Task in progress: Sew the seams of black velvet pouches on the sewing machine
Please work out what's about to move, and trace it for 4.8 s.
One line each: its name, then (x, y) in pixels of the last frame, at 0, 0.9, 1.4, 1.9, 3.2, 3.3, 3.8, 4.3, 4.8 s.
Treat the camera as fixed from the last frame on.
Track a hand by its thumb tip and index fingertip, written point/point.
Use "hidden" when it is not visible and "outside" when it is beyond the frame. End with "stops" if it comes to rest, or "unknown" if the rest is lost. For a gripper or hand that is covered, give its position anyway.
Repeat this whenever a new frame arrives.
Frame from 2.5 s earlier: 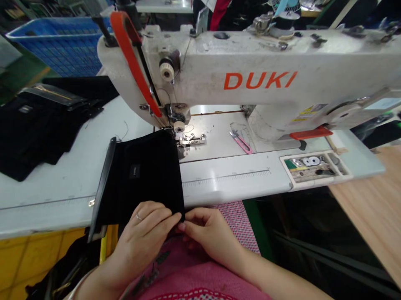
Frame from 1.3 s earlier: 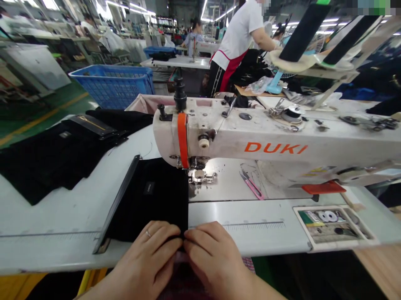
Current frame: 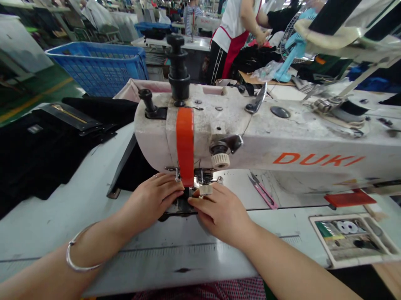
black velvet zipper pouch: (135, 171) (135, 173) (134, 161) (135, 157) (126, 221) (128, 225) (133, 215) (135, 179) (131, 158)
left hand: (182, 192)/(186, 189) (180, 201)/(187, 199) (175, 181)/(185, 184) (174, 177)/(177, 182) (178, 231)/(189, 207) (181, 255)/(191, 223) (183, 247)/(191, 222) (180, 205)/(188, 193) (173, 194)/(181, 188)
right hand: (199, 206)/(187, 201) (199, 207)/(188, 200) (196, 202)/(187, 194) (203, 195)/(195, 193) (207, 221)/(198, 233) (208, 232)/(206, 248) (202, 216)/(185, 215) (203, 205)/(189, 200) (204, 189)/(206, 193)

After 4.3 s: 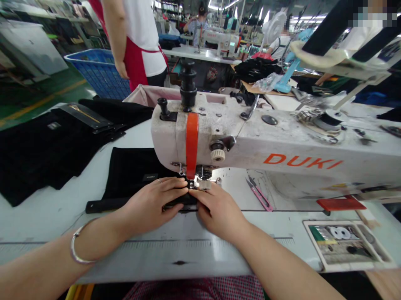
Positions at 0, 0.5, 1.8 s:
black velvet zipper pouch: (141, 175) (139, 155) (137, 162)
left hand: (180, 202)/(189, 191) (174, 191)/(182, 186) (183, 183)/(186, 182)
right hand: (202, 204)/(189, 198) (204, 189)/(206, 192) (199, 194)/(191, 192)

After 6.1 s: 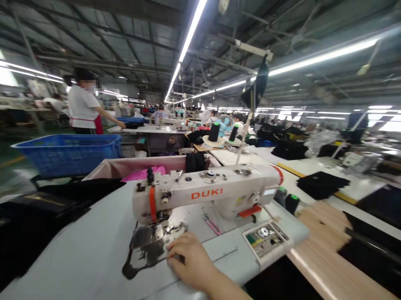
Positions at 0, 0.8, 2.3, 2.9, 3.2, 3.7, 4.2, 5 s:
black velvet zipper pouch: hidden (89, 281) outside outside outside outside outside (95, 282)
right hand: (171, 262)/(167, 263) (159, 280)/(160, 271) outside outside outside outside outside (159, 256)/(155, 260)

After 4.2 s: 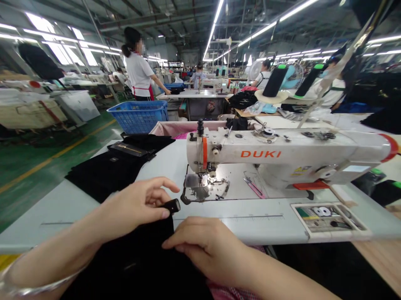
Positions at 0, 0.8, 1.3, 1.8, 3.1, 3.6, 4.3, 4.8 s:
black velvet zipper pouch: (141, 258) (164, 198) (166, 195) (166, 194) hidden hidden (169, 191) (171, 191)
left hand: (169, 213)/(177, 193) (196, 186)/(201, 183) stops
right hand: (180, 243)/(162, 248) (204, 196)/(200, 197) stops

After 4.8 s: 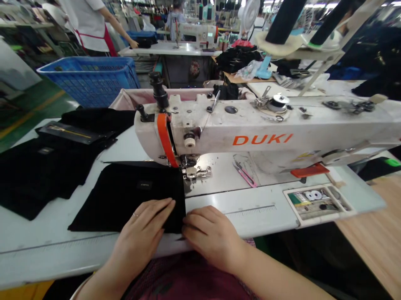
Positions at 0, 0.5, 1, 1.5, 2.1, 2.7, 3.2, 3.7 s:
black velvet zipper pouch: (135, 196) (134, 196) (135, 182) (138, 180) (136, 173) (129, 153) (126, 150) (134, 177)
left hand: (161, 219)/(176, 204) (168, 222)/(189, 207) (171, 211)/(188, 200) (173, 217)/(184, 213) (175, 201)/(183, 200) (175, 174)/(180, 175) (168, 169)/(175, 167) (147, 206)/(171, 192)
right hand: (185, 236)/(182, 234) (186, 234)/(185, 238) (187, 222)/(183, 221) (188, 222)/(184, 223) (187, 208)/(183, 204) (187, 189)/(183, 181) (194, 182)/(190, 181) (195, 176)/(194, 176)

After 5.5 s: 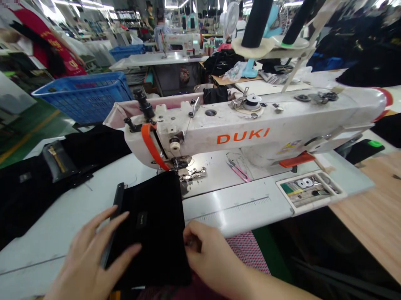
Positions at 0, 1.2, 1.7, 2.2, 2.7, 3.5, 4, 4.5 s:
black velvet zipper pouch: (149, 229) (149, 230) (148, 221) (148, 200) (148, 183) (139, 162) (136, 161) (126, 179)
right hand: (187, 248)/(183, 248) (200, 273)/(196, 278) (188, 266)/(182, 279) (187, 237)/(176, 240) (186, 213)/(179, 210) (185, 190)/(181, 183) (185, 189)/(181, 184) (194, 185)/(193, 183)

